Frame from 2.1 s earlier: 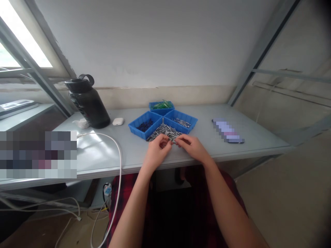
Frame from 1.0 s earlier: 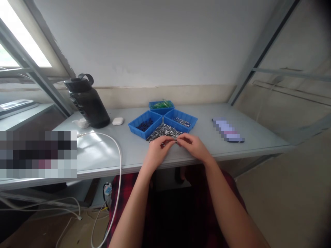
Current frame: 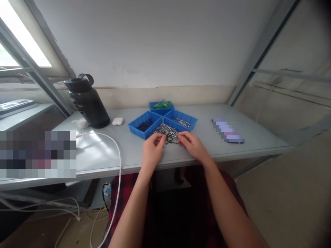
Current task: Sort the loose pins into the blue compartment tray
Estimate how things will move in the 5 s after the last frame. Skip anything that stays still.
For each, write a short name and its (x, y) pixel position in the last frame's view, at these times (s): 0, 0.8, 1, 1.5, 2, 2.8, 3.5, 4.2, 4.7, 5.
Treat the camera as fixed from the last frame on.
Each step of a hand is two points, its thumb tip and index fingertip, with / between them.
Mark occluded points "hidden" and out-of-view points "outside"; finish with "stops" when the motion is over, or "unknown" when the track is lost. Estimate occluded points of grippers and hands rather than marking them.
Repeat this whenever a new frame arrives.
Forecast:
left hand: (166, 137)/(166, 139) (147, 120)/(154, 120) (159, 130)/(161, 130) (142, 135)/(143, 134) (148, 141)/(148, 142) (151, 139)/(148, 144) (150, 139)/(150, 141) (151, 140)/(152, 140) (166, 138)/(168, 140) (167, 140)/(169, 141)

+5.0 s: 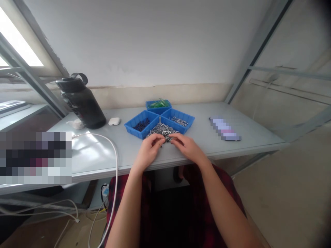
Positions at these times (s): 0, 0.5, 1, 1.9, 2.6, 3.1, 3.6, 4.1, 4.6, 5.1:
black screw: (167, 140) (169, 142) (169, 142) (170, 142) (169, 142) (169, 141) (139, 127) hidden hidden hidden
left hand: (164, 140)/(165, 141) (166, 140)/(166, 141) (166, 141)/(167, 142) (167, 142)/(169, 143) (167, 144)/(169, 142) (167, 143)/(168, 141) (141, 128)/(140, 126) (158, 140)/(158, 138) (153, 140)/(150, 139) (150, 139)/(150, 140)
right hand: (172, 140)/(167, 137) (174, 142)/(172, 145) (174, 140)/(174, 147) (174, 142)/(172, 141) (173, 141)/(170, 144) (174, 141)/(171, 142) (173, 142)/(170, 137) (173, 142)/(170, 140) stops

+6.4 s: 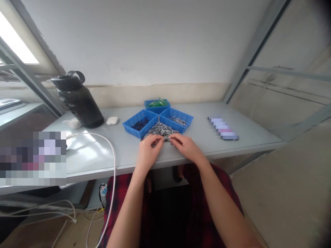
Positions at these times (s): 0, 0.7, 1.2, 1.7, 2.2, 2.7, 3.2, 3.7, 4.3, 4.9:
silver screw: hidden (172, 138) (172, 138) (173, 138) (173, 136) (173, 138) (174, 137) (172, 136) (174, 138) (176, 132)
right hand: (172, 140)/(167, 140) (173, 138)/(173, 145) (174, 138)/(174, 145) (174, 139)/(173, 139) (173, 137)/(171, 136) (175, 137)/(174, 144) (174, 138)/(173, 139) (174, 140)/(172, 137) (175, 140)/(173, 141) (178, 134)/(176, 127)

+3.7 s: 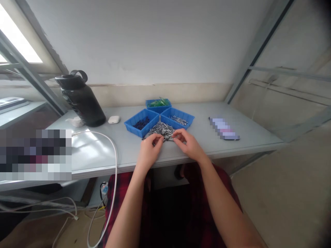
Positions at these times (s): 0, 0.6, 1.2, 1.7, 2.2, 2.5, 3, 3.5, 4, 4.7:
right hand: (175, 139)/(173, 137) (176, 140)/(174, 140) (179, 134)/(177, 126) (173, 140)/(171, 142) stops

